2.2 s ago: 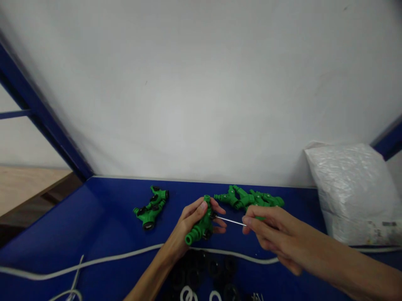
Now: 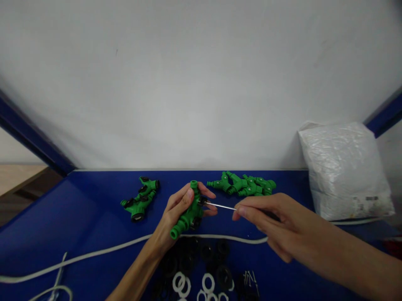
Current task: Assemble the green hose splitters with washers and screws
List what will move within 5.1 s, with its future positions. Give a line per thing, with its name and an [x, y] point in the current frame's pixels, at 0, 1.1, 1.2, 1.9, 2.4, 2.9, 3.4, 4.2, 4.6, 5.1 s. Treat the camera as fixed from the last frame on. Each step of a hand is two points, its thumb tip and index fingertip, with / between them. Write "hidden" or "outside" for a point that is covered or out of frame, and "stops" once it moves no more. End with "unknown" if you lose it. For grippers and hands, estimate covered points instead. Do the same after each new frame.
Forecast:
green Y-shaped hose splitter: [192, 213] [195, 212] [195, 211] [195, 212] [193, 208] [181, 202] [179, 203] [183, 203] stops
red-handled screwdriver: [241, 211] hidden hidden [246, 219] [230, 203] [204, 193] [203, 197] [218, 201] [216, 198] [221, 197]
left hand: [195, 190]/[208, 191] [194, 190]/[209, 189] [195, 189]/[208, 188] [200, 193]/[210, 191] [195, 188]/[206, 189] [183, 183]/[193, 186] [182, 182]/[192, 185] [186, 185]/[196, 188] [185, 184]/[196, 188] [185, 182]/[195, 185]

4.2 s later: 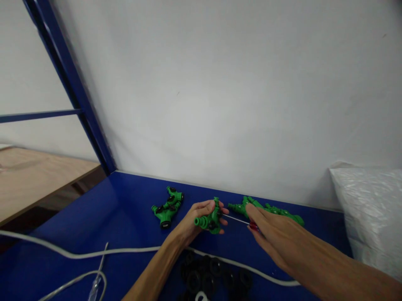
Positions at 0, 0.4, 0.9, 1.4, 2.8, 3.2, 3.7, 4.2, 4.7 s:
red-handled screwdriver: [250, 224] [246, 221] [249, 220] [250, 225] [252, 232] [254, 226] [250, 229] [258, 236] [245, 222]
right hand: [258, 221]/[241, 220] [257, 222]/[246, 225] [251, 218]/[246, 220] [248, 223]/[252, 242] [244, 230]/[249, 243] [278, 239]/[248, 227] [255, 228]/[243, 233] [269, 237]/[254, 238] [260, 229]/[241, 228]

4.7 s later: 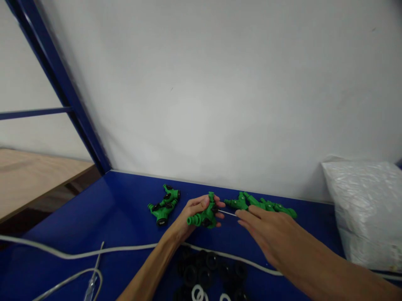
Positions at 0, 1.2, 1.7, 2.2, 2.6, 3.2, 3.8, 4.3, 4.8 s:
green Y-shaped hose splitter: [207, 215] [202, 212] [204, 212] [204, 215] [206, 215] [205, 214] [206, 216] [208, 211] [227, 230]
red-handled screwdriver: [239, 217] [231, 213] [232, 207] [228, 214] [241, 218] [237, 219] [246, 222] [264, 255] [285, 292]
left hand: [210, 198]/[219, 201] [205, 195]/[215, 196] [206, 194]/[216, 196] [208, 198]/[216, 203] [211, 199]/[220, 200] [209, 197]/[217, 199] [212, 199]/[220, 198] [210, 195]/[218, 195] [228, 209]/[234, 212]
right hand: [253, 222]/[235, 222] [234, 221]/[233, 227] [239, 210]/[235, 214] [239, 222]/[228, 224] [235, 205]/[237, 222] [246, 226]/[231, 218] [237, 217]/[238, 228] unknown

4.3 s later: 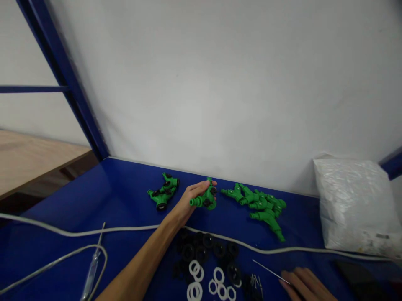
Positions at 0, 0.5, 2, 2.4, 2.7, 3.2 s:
green Y-shaped hose splitter: [207, 197] [224, 214] [247, 212] [248, 211] [241, 214] [226, 214]
red-handled screwdriver: [257, 233] [271, 261] stops
small black O-ring: hidden hidden hidden hidden [234, 191] [226, 191]
left hand: [210, 182]/[216, 184] [227, 195]/[231, 199] unknown

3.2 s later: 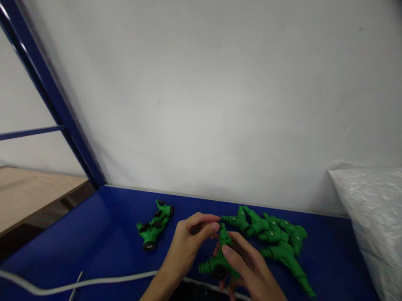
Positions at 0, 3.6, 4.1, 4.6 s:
green Y-shaped hose splitter: [221, 258] [251, 268] [240, 262] [243, 253]
left hand: [219, 224]/[221, 221] outside unknown
right hand: [222, 244]/[214, 239] [245, 234]/[242, 241] [243, 242]/[239, 239] [246, 240]/[245, 234]

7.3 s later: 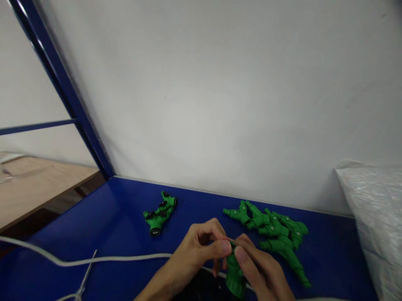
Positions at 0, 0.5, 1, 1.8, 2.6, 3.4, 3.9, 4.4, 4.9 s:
green Y-shaped hose splitter: [234, 270] [236, 278] [235, 271] [233, 276] [235, 254] [240, 238] [246, 238] [242, 233] [241, 237]
small black O-ring: [232, 243] [234, 253] [232, 248] hidden hidden hidden hidden hidden hidden
white washer: hidden hidden hidden hidden outside [214, 266] [228, 222] [224, 224] [236, 243]
left hand: [231, 245]/[224, 255] [231, 245]/[224, 261] [234, 252]/[232, 251] [234, 248]/[228, 253] outside unknown

